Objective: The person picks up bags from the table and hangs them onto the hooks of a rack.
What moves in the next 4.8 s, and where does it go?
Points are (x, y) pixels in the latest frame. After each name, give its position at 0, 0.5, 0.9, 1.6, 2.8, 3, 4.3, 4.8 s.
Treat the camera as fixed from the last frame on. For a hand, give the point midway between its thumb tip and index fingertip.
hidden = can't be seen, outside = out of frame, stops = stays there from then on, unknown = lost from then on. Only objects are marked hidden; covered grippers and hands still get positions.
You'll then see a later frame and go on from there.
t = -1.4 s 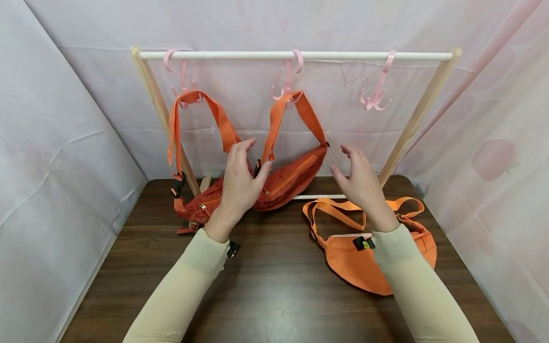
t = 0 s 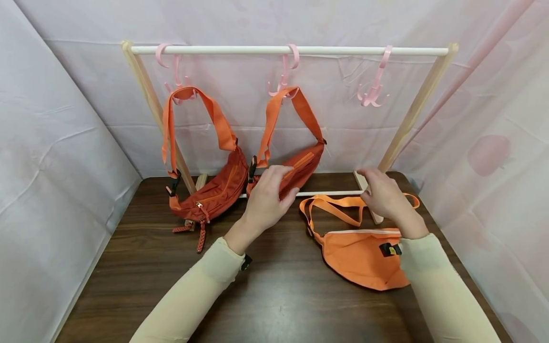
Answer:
light orange waist bag with white zipper: (370, 255) (370, 255) (370, 255) (369, 255) (361, 255) (355, 253) (357, 259) (347, 258)
left hand: (295, 179) (308, 188) (313, 195) (314, 202) (304, 214) (302, 215) (324, 174) (321, 171)
right hand: (361, 181) (365, 193) (365, 201) (360, 205) (361, 193) (363, 187) (339, 179) (333, 179)

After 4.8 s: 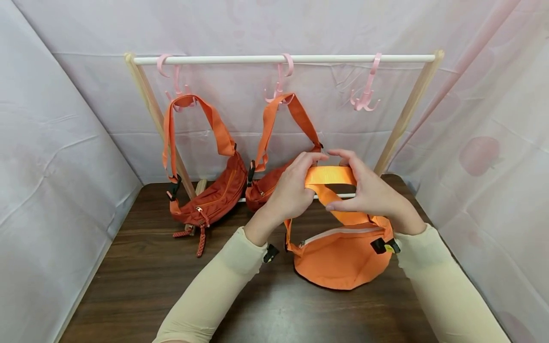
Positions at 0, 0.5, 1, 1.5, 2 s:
light orange waist bag with white zipper: (341, 255) (337, 255) (325, 252) (330, 253) (338, 249)
left hand: (317, 173) (315, 163) (311, 163) (322, 167) (328, 157)
right hand: (328, 181) (325, 188) (338, 176) (352, 167) (369, 155)

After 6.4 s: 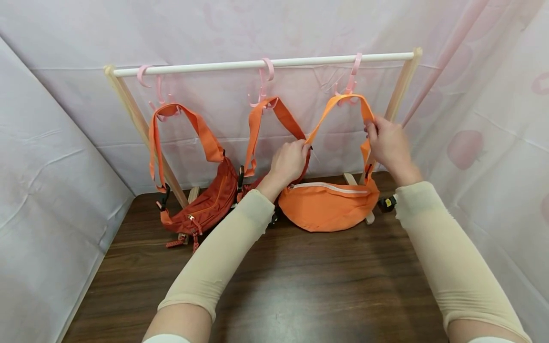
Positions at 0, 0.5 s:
left hand: (308, 150) (308, 164)
right hand: (366, 122) (367, 136)

